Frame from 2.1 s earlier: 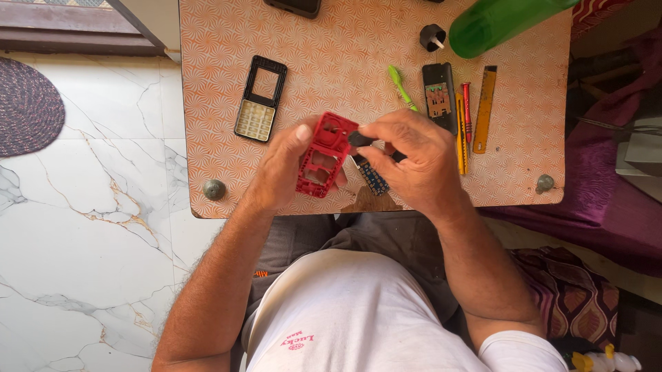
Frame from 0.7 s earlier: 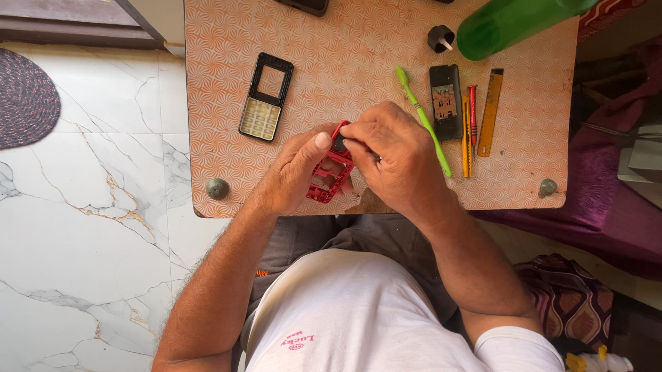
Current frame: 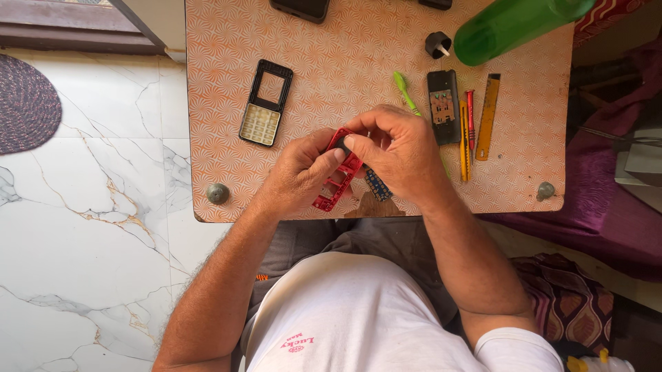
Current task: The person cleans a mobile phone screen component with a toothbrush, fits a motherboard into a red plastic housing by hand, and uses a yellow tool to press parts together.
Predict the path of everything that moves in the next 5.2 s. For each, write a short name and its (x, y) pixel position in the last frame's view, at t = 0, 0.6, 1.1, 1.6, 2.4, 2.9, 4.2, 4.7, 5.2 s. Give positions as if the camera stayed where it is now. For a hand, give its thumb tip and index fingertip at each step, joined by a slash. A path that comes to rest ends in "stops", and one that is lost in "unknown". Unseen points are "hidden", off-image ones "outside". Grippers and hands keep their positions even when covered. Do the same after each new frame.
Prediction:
red plastic phone housing: (337, 172) (338, 173) (335, 170) (327, 176) (329, 171) (327, 167) (323, 174) (325, 168) (321, 159)
black oval speaker: (343, 144) (341, 146) (337, 145) (334, 143) (333, 146) (330, 144) (330, 146) (332, 146) (323, 134)
left hand: (339, 151)/(355, 149) (343, 152)/(352, 152) (336, 145)/(349, 136) (332, 155)/(348, 139) (336, 172)/(350, 145) (344, 172)/(350, 146) (319, 151)/(346, 141) (302, 126)/(351, 145) (303, 130)/(338, 140)
right hand: (349, 142)/(349, 129) (347, 144)/(343, 134) (346, 136)/(340, 126) (339, 145)/(334, 132) (335, 153)/(336, 136) (330, 149)/(333, 137) (341, 142)/(339, 136) (336, 145)/(334, 129) (418, 141)/(419, 131)

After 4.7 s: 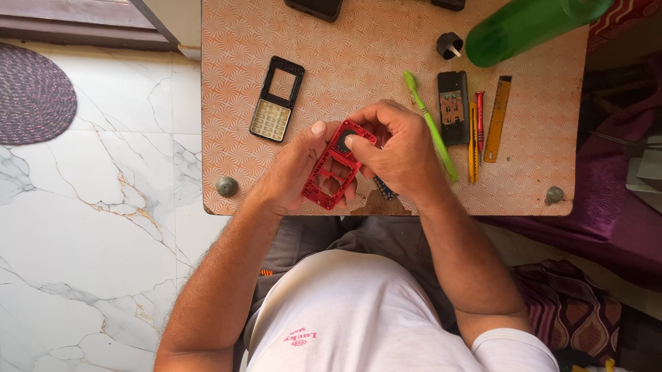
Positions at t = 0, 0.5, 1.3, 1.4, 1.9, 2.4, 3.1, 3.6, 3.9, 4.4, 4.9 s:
red plastic phone housing: (338, 164) (334, 155) (328, 151) (328, 151) (329, 151) (330, 151) (331, 153) (332, 153) (332, 152) (336, 154) (333, 142)
black oval speaker: (345, 143) (336, 131) (329, 125) (328, 125) (330, 125) (330, 126) (332, 127) (332, 126) (332, 127) (335, 129) (326, 117)
phone motherboard with screen: (382, 184) (382, 184) (382, 184) (382, 184) (382, 184) (385, 168) (386, 167) (387, 167) (388, 169) (383, 175) (410, 154)
left hand: (317, 121)/(365, 142) (317, 126)/(351, 137) (306, 119)/(346, 131) (306, 119)/(346, 131) (308, 118)/(348, 132) (305, 118)/(349, 130) (306, 121)/(351, 135) (308, 121)/(350, 133) (309, 120)/(352, 133) (310, 123)/(351, 132) (312, 127)/(345, 112)
right hand: (349, 142)/(348, 125) (432, 140)/(433, 129) (410, 172)/(417, 147) (412, 170)/(420, 147) (390, 170)/(406, 147) (376, 182)/(385, 147) (377, 182)/(386, 147) (377, 182)/(386, 153) (380, 180)/(386, 150) (384, 173)/(384, 161) (414, 154)/(415, 138)

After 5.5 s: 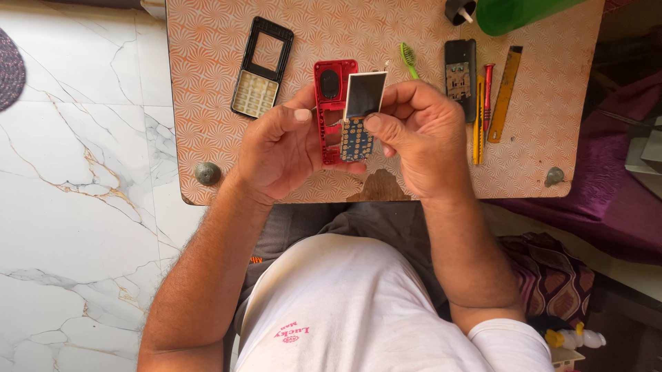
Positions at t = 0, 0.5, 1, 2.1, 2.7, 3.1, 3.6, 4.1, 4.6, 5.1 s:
red plastic phone housing: (333, 112) (333, 111) (337, 110) (340, 111) (341, 115) (342, 117) (342, 115) (325, 95) (325, 98) (342, 97)
phone motherboard with screen: (361, 117) (348, 119) (345, 121) (345, 123) (344, 122) (344, 123) (345, 120) (327, 101) (327, 104) (343, 103)
left hand: (302, 114)/(347, 81) (303, 116)/(346, 80) (311, 121)/(347, 82) (336, 153)/(353, 92) (338, 153)/(355, 96) (337, 156)/(355, 98) (342, 151)/(353, 96) (329, 131)/(337, 73) (331, 131)/(341, 83) (346, 138)/(343, 91)
right hand: (370, 119)/(376, 103) (356, 124)/(363, 104) (355, 123)/(359, 103) (350, 127)/(358, 108) (349, 127)/(358, 109) (348, 128)/(358, 109) (350, 127)/(365, 101) (365, 128)/(378, 110) (350, 147)/(346, 127) (359, 135)/(357, 125)

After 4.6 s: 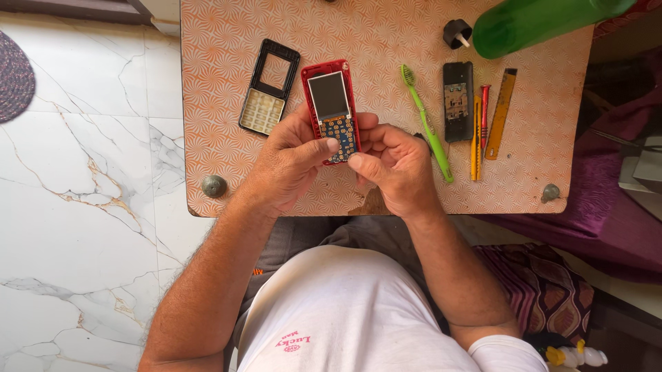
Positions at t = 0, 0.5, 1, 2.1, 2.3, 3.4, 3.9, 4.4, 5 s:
red plastic phone housing: (331, 112) (348, 111) (358, 118) (360, 120) (359, 121) (355, 127) (356, 128) (353, 128) (359, 133)
phone motherboard with screen: (333, 117) (348, 116) (357, 122) (359, 125) (358, 127) (353, 133) (354, 133) (351, 133) (357, 138)
left hand: (337, 143)/(346, 97) (351, 150)/(349, 105) (346, 155)/(354, 111) (346, 162)/(353, 109) (350, 155)/(353, 109) (346, 151)/(351, 116) (351, 148)/(354, 118) (350, 148)/(351, 125) (354, 153)/(355, 128)
right hand: (354, 158)/(351, 139) (363, 147)/(361, 137) (372, 145)/(365, 130) (373, 147)/(365, 133) (372, 149)/(365, 133) (369, 159)/(362, 137) (369, 154)/(365, 142) (362, 153)/(362, 144) (368, 148)/(365, 143)

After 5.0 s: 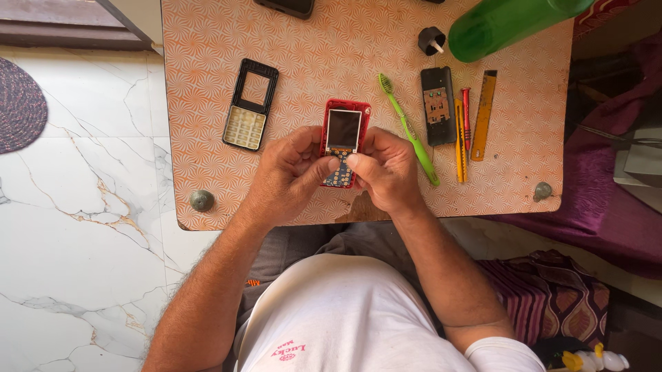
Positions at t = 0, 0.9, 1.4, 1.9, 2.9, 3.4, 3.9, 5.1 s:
left hand: (338, 164)/(339, 139) (336, 158)/(335, 133) (334, 159)/(336, 135) (323, 152)/(331, 126) (329, 161)/(338, 135) (338, 168)/(335, 130) (336, 166)/(335, 131) (338, 159)/(336, 149)
right hand: (354, 158)/(350, 153) (348, 157)/(347, 154) (347, 166)/(346, 158) (360, 169)/(355, 158) (357, 169)/(345, 150) (351, 172)/(345, 153) (348, 174)/(345, 159) (352, 164)/(341, 156)

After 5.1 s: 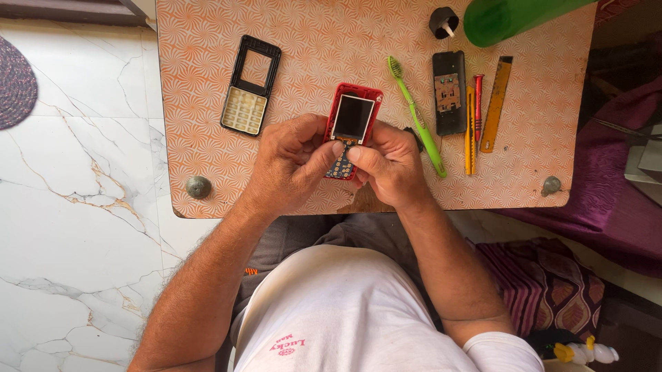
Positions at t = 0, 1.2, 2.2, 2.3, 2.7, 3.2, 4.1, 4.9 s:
red plastic phone housing: (351, 132) (348, 129) (333, 125) (333, 123) (331, 123) (329, 121) (340, 133) (340, 130)
black oval speaker: hidden hidden hidden hidden (331, 91) (327, 89) (345, 106) (345, 104)
phone motherboard with screen: (348, 137) (345, 135) (330, 129) (330, 127) (327, 139) (322, 143) (333, 154) (333, 149)
left hand: (341, 146)/(339, 135) (347, 157)/(345, 116) (327, 142)/(337, 106) (327, 143)/(338, 107) (305, 127)/(337, 109) (290, 113)/(333, 102) (333, 144)/(346, 119) (335, 140)/(343, 116)
right hand: (355, 152)/(344, 143) (357, 146)/(345, 138) (338, 142)/(349, 84) (338, 141)/(349, 84) (338, 138)/(357, 111) (317, 190)/(334, 161) (375, 102)/(372, 86) (367, 100)/(369, 88)

